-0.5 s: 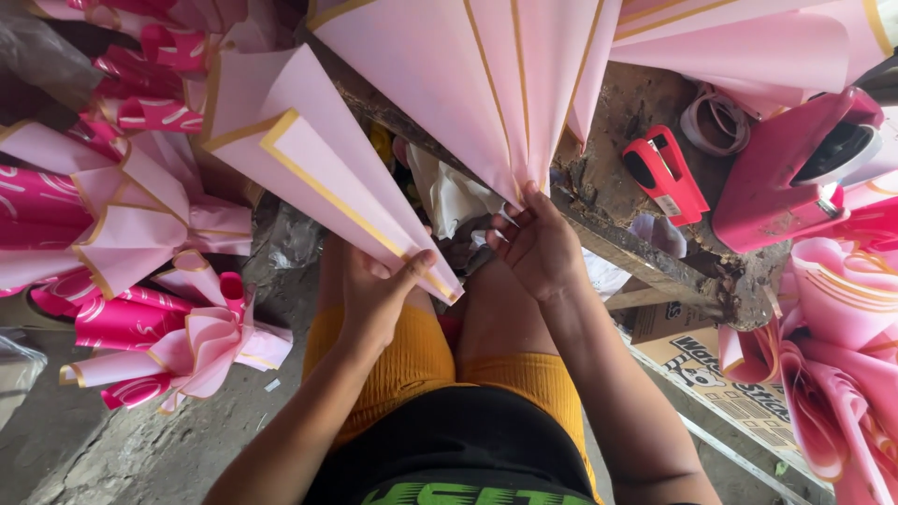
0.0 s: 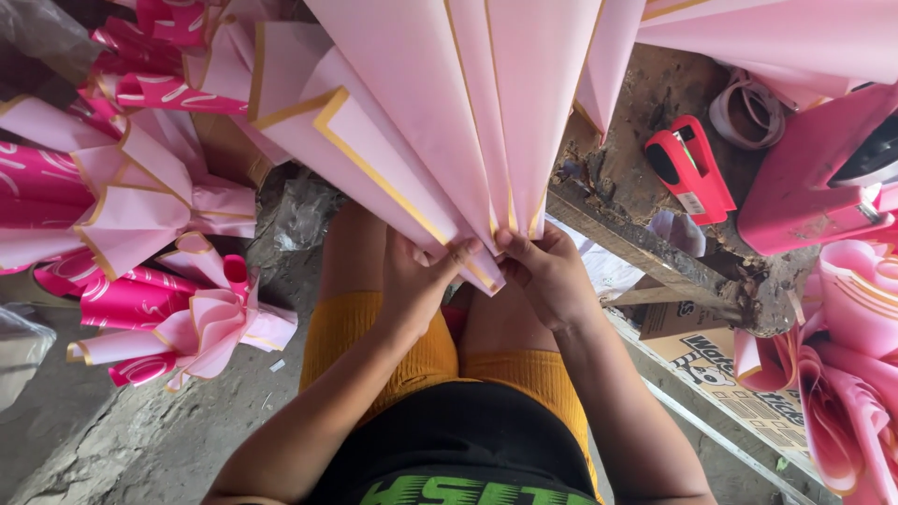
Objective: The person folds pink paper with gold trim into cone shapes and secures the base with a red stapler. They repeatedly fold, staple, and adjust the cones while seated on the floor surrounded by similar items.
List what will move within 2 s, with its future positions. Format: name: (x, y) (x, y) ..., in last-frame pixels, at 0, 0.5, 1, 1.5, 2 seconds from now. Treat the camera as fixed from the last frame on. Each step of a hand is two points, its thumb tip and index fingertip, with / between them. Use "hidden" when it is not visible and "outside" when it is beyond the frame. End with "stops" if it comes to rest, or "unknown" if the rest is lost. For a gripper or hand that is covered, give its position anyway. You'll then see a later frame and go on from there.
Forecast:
narrow folded pink paper cone with gold trim: (365, 157) (358, 153) (370, 132) (373, 139) (374, 145)
wide pleated pink paper fan with gold trim: (480, 93) (479, 112) (493, 117) (497, 118) (506, 117)
left hand: (479, 233)/(428, 194) (472, 204)/(417, 178) (488, 232)/(435, 183) (487, 229)/(448, 190) (476, 232)/(447, 214)
right hand: (495, 234)/(498, 233) (500, 246)/(502, 243) (501, 242)/(506, 240) (500, 243)/(506, 239) (593, 213)/(594, 221)

